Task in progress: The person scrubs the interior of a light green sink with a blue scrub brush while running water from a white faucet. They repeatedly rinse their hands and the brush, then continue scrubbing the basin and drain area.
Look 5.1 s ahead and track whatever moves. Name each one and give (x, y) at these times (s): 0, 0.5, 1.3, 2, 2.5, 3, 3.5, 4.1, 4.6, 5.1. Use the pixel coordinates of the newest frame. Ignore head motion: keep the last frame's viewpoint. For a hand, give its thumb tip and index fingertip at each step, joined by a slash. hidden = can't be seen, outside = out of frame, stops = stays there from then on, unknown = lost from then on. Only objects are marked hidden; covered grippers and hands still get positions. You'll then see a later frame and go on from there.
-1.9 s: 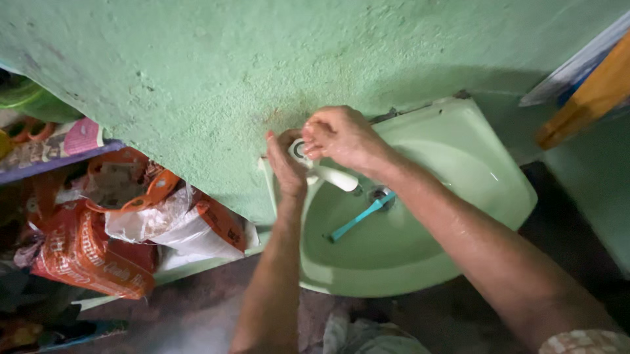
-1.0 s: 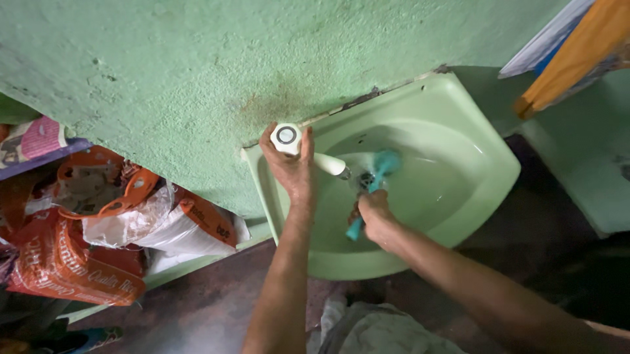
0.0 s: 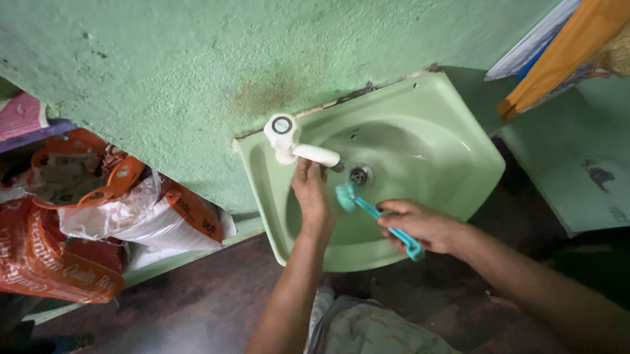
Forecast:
blue scrub brush: (379, 216) (389, 191) (393, 197) (395, 191) (396, 187) (370, 216) (395, 195) (400, 183) (376, 215) (390, 194)
left hand: (317, 161)/(323, 155) (318, 159)/(317, 159) (354, 152)/(339, 159) (351, 146)/(337, 159) stops
right hand: (383, 219)/(376, 212) (395, 212)/(383, 194) (396, 210)/(385, 190) (398, 209)/(392, 185) (398, 209)/(391, 196) (397, 218)/(380, 197) (400, 213)/(388, 188) (392, 213)/(390, 204) (383, 215)/(380, 197) (375, 211)/(377, 211)

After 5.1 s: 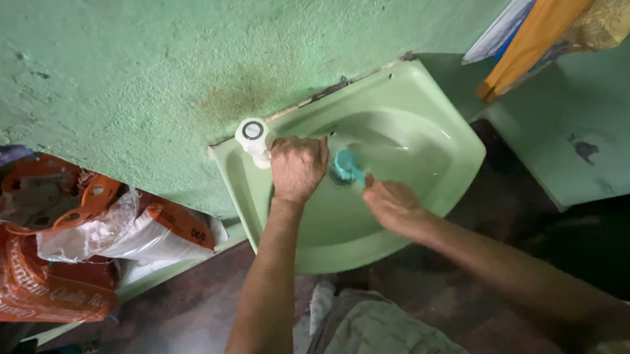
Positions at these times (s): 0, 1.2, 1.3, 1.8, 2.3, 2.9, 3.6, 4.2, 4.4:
blue scrub brush: (372, 188) (374, 185) (363, 199) (370, 188) (379, 182) (361, 185) (358, 217) (381, 178) (369, 196)
left hand: (325, 137)/(314, 155) (325, 138)/(314, 155) (324, 139)/(315, 156) (326, 138)/(315, 154) (327, 138)/(318, 155) (330, 138)/(320, 154) (329, 137)/(319, 153) (330, 135)/(320, 151) (325, 137)/(321, 142)
right hand: (360, 205)/(362, 205) (373, 206)/(370, 189) (371, 213)/(362, 194) (370, 201)/(369, 192) (377, 189)/(379, 178) (356, 193)/(359, 202) (367, 229)/(363, 225) (374, 181)/(385, 205) (377, 209)/(372, 200)

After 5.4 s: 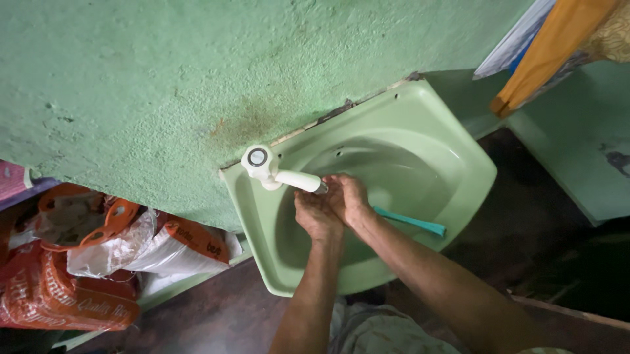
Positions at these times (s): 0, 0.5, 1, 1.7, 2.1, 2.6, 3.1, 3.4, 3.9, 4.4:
left hand: (297, 195)/(308, 184) (315, 189)/(325, 179) (331, 133)/(339, 124) (294, 200)/(307, 186) (299, 196)/(312, 182) (367, 104)/(378, 98) (345, 184)/(351, 178) (297, 193)/(309, 181) (293, 185)/(307, 177) (315, 179)/(333, 175)
right hand: (335, 175)/(328, 178) (348, 177)/(340, 181) (344, 125)/(338, 129) (324, 181)/(318, 184) (329, 178)/(321, 181) (376, 94)/(374, 99) (398, 120)/(396, 128) (320, 179)/(313, 181) (316, 178)/(308, 179) (415, 146)/(416, 153)

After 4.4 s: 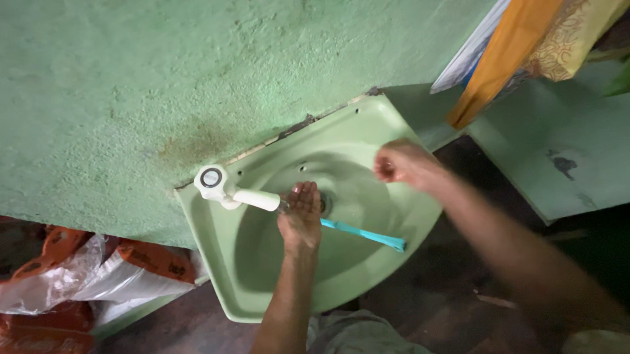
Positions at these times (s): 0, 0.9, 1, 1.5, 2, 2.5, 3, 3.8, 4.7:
left hand: (281, 196)/(299, 191) (258, 213)/(272, 206) (258, 211)/(268, 203) (262, 200)/(273, 196) (271, 203)/(285, 201) (272, 200)/(286, 200) (238, 216)/(258, 206) (252, 226)/(261, 205) (266, 208)/(276, 199)
right hand: (379, 160)/(380, 166) (395, 132)/(401, 122) (383, 108)/(387, 104) (430, 163)/(430, 174) (392, 120)/(397, 119) (430, 224)/(404, 213) (291, 321)/(280, 340) (284, 209)/(283, 209) (287, 185)/(279, 191)

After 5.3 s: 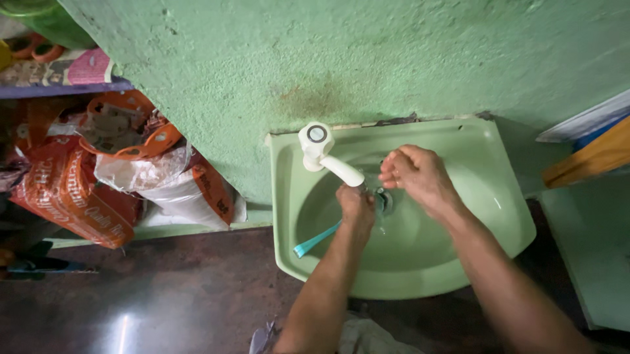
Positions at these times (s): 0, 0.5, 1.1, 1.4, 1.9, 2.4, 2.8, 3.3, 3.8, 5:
left hand: (353, 178)/(358, 180) (307, 162)/(301, 147) (324, 142)/(303, 130) (332, 110)/(335, 128) (339, 186)/(305, 145) (325, 190)/(305, 152) (314, 211)/(309, 174) (312, 199)/(313, 162) (312, 202)/(314, 165) (332, 112)/(337, 125)
right hand: (397, 160)/(389, 170) (353, 187)/(347, 186) (336, 120)/(327, 130) (370, 157)/(363, 160) (372, 130)/(372, 138) (344, 124)/(339, 132) (356, 172)/(350, 177) (356, 119)/(347, 126) (361, 167)/(354, 171) (370, 158)/(366, 166)

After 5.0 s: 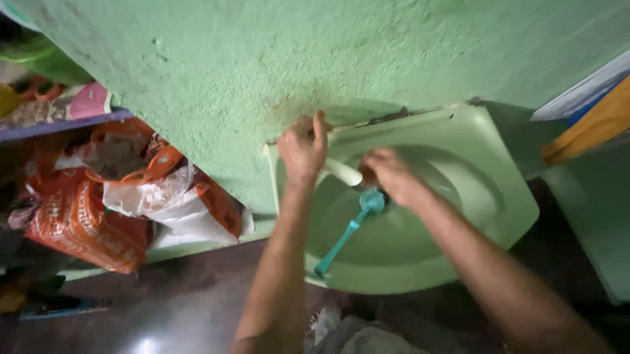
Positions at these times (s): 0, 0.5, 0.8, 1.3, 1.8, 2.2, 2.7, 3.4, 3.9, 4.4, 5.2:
left hand: (319, 114)/(326, 126) (327, 169)/(301, 141) (328, 258)/(327, 243) (326, 262)/(321, 248) (468, 253)/(464, 244) (469, 198)/(471, 198) (362, 181)/(375, 190) (340, 171)/(360, 183) (352, 205)/(352, 195) (284, 147)/(308, 140) (299, 132)/(308, 135)
right hand: (362, 156)/(359, 163) (366, 172)/(364, 177) (367, 170)/(363, 175) (369, 174)/(368, 179) (387, 161)/(389, 168) (459, 188)/(466, 201) (436, 176)/(429, 186) (399, 176)/(395, 179) (354, 173)/(349, 174) (347, 132)/(343, 143) (355, 166)/(352, 170)

